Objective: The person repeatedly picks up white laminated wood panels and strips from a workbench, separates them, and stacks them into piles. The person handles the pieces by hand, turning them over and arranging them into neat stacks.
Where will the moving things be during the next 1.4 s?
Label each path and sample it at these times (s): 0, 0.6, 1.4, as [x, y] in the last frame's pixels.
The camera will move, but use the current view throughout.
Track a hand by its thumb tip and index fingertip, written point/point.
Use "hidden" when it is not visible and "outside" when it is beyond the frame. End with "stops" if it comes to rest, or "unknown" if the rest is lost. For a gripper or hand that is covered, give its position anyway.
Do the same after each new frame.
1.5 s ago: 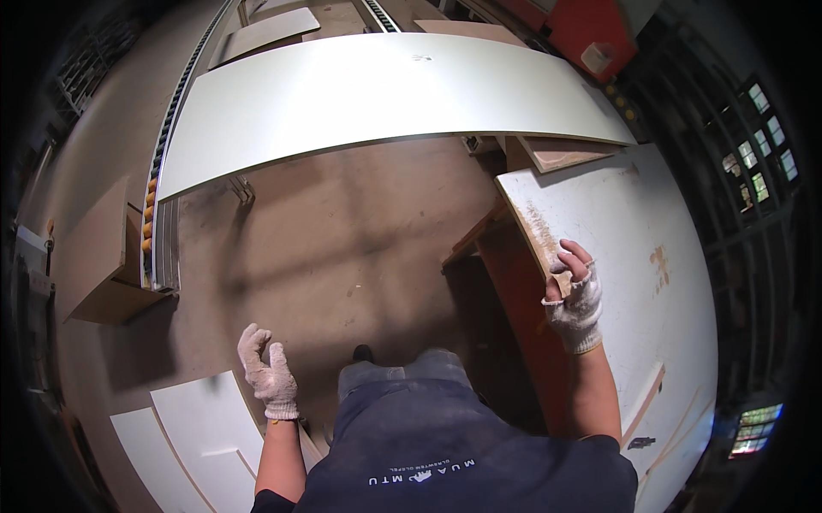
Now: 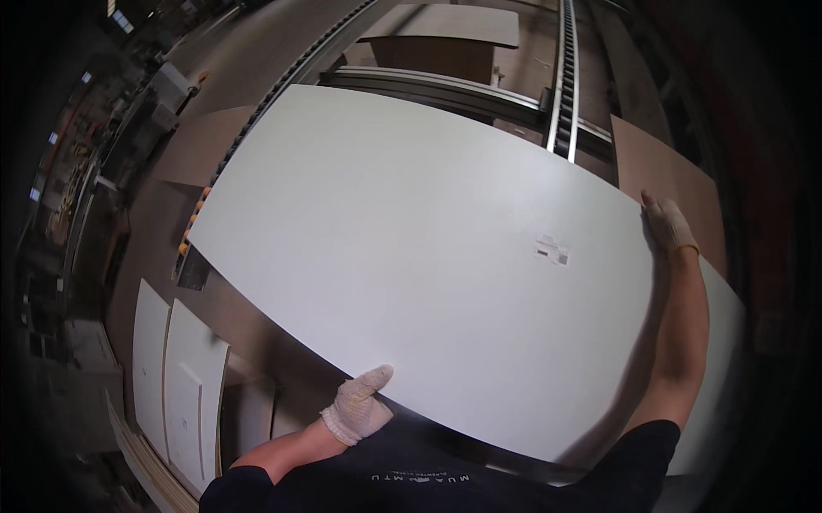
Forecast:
large white laminated panel: [443, 263] [379, 276] [207, 356]
left hand: [373, 374]/[396, 358] [369, 450]/[394, 428] [255, 469]/[250, 456]
right hand: [642, 192]/[648, 212] [687, 240]/[676, 252] [358, 154]/[398, 158]

